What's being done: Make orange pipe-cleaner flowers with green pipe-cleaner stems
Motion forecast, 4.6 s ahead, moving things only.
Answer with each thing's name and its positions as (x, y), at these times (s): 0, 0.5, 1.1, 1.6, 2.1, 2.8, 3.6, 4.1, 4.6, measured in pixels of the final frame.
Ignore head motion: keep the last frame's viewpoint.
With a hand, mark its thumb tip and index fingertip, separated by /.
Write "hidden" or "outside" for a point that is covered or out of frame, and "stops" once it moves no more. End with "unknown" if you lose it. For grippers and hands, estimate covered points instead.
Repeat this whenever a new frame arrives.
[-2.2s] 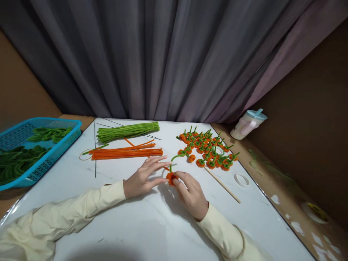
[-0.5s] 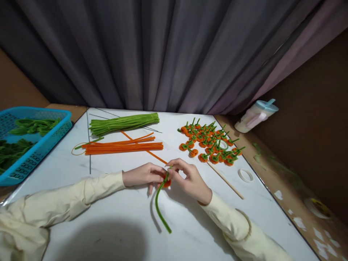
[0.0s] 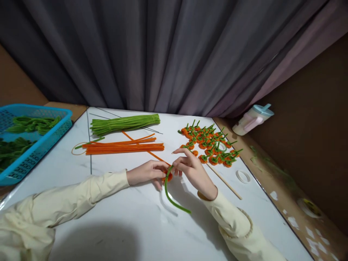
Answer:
orange pipe-cleaner flower with green stem: (169, 175) (167, 171) (166, 166) (165, 169) (165, 171) (165, 165) (165, 163) (161, 157) (161, 157)
thin wooden stick: (223, 181) (223, 181) (200, 209) (184, 197) (187, 195) (174, 172) (180, 173) (184, 174) hidden
left hand: (168, 177)/(173, 176) (168, 172)/(172, 166) (168, 167)/(167, 162) (166, 173)/(166, 169) (168, 174)/(163, 171) (163, 157)/(167, 164) (166, 162)/(169, 158) (165, 157)/(166, 157) (158, 154)/(160, 156)
right hand: (175, 165)/(172, 156) (217, 170)/(217, 169) (191, 193)/(180, 178) (172, 177)/(165, 172) (169, 176)/(164, 172) (181, 175)/(175, 180) (175, 169)/(163, 167) (170, 163)/(164, 155) (173, 159)/(167, 156)

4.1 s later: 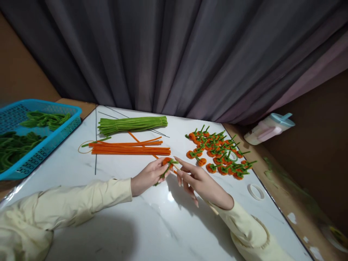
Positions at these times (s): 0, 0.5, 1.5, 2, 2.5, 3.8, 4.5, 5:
orange pipe-cleaner flower with green stem: (167, 164) (167, 163) (173, 175) (175, 174) (170, 175) (172, 175) (167, 161) (167, 155)
thin wooden stick: (192, 186) hidden hidden hidden hidden hidden (178, 171) (182, 154)
left hand: (172, 164)/(173, 164) (164, 159)/(167, 161) (170, 170)/(169, 173) (176, 169)/(173, 175) (170, 172)/(177, 172) (170, 174)/(170, 176) (170, 163)/(166, 161) (163, 152)/(165, 154)
right hand: (177, 172)/(171, 161) (180, 167)/(173, 162) (178, 178)/(175, 182) (181, 180)/(175, 180) (185, 174)/(175, 175) (179, 177)/(173, 182) (188, 176)/(184, 177) (186, 155)/(182, 153)

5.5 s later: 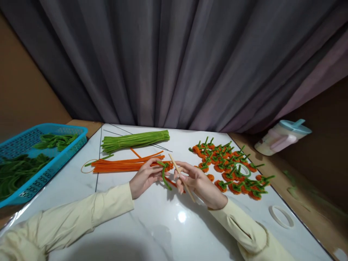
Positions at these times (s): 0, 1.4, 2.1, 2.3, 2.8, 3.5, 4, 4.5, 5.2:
orange pipe-cleaner flower with green stem: (166, 166) (169, 175) (170, 177) (171, 179) (169, 176) (169, 176) (168, 172) (166, 172) (169, 175)
left hand: (164, 168)/(163, 162) (168, 172)/(172, 168) (170, 174)/(173, 169) (170, 177)/(174, 172) (170, 180)/(172, 172) (170, 176)/(173, 174) (166, 179)/(168, 160) (161, 158)/(170, 164) (167, 170)/(173, 173)
right hand: (179, 174)/(173, 166) (179, 180)/(173, 167) (173, 188)/(170, 194) (173, 189)/(172, 194) (184, 181)/(182, 185) (178, 181)/(177, 186) (179, 177)/(170, 168) (195, 185)/(172, 166) (175, 177)/(168, 176)

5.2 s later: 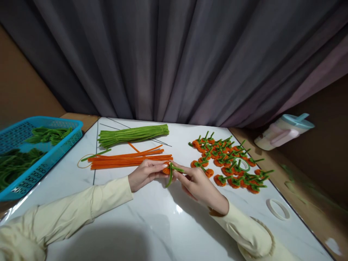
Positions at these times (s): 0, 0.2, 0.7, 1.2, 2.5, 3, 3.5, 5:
orange pipe-cleaner flower with green stem: (169, 170) (168, 170) (168, 170) (169, 164) (172, 176) (172, 179) (173, 183) (171, 172)
left hand: (166, 165)/(173, 167) (167, 165)/(174, 169) (168, 165)/(172, 169) (172, 170)/(173, 164) (172, 185)/(175, 173) (172, 185)/(175, 177) (172, 189)/(173, 181) (170, 165)/(170, 164)
right hand: (174, 171)/(167, 171) (175, 173)/(166, 167) (186, 182)/(167, 164) (181, 173)/(173, 162) (178, 177)/(177, 184) (177, 184)/(177, 190) (179, 192)/(182, 201) (182, 172)/(179, 170)

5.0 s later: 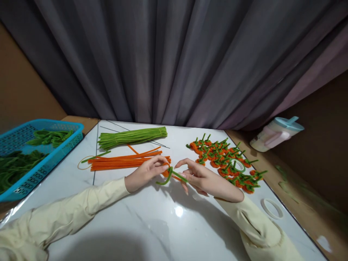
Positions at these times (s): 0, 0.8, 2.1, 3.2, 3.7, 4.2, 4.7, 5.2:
orange pipe-cleaner flower with green stem: (168, 172) (162, 178) (168, 180) (167, 179) stops
left hand: (168, 166)/(167, 165) (166, 171)/(163, 179) (169, 178)/(158, 183) (169, 178)/(172, 177) stops
right hand: (179, 171)/(176, 170) (174, 181)/(165, 173) (172, 187)/(170, 185) (174, 182)/(170, 179) (176, 178)/(172, 184) (172, 177)/(172, 183) (176, 176)/(169, 177) (175, 184)/(172, 183)

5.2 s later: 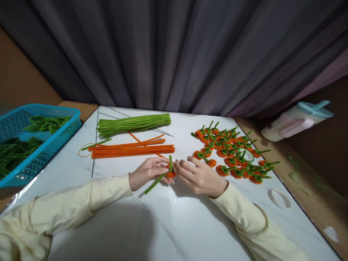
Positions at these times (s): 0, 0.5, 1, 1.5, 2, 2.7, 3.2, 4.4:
orange pipe-cleaner flower with green stem: (170, 172) (169, 169) (173, 166) (170, 166) (167, 163) (167, 157) (169, 163) (173, 172)
thin wooden stick: hidden hidden hidden hidden hidden (183, 191) (183, 205) (190, 182)
left hand: (172, 169)/(174, 166) (172, 168)/(171, 159) (172, 165)/(175, 161) (173, 167)/(173, 161) (168, 159)/(173, 156) (166, 157)/(168, 150) (170, 163)/(170, 157) (172, 177)/(175, 171)
right hand: (180, 175)/(176, 172) (177, 174)/(174, 170) (184, 164)/(176, 159) (176, 161)/(178, 166) (180, 161)/(174, 161) (190, 185)/(182, 173) (192, 215)/(180, 207) (179, 170)/(178, 179)

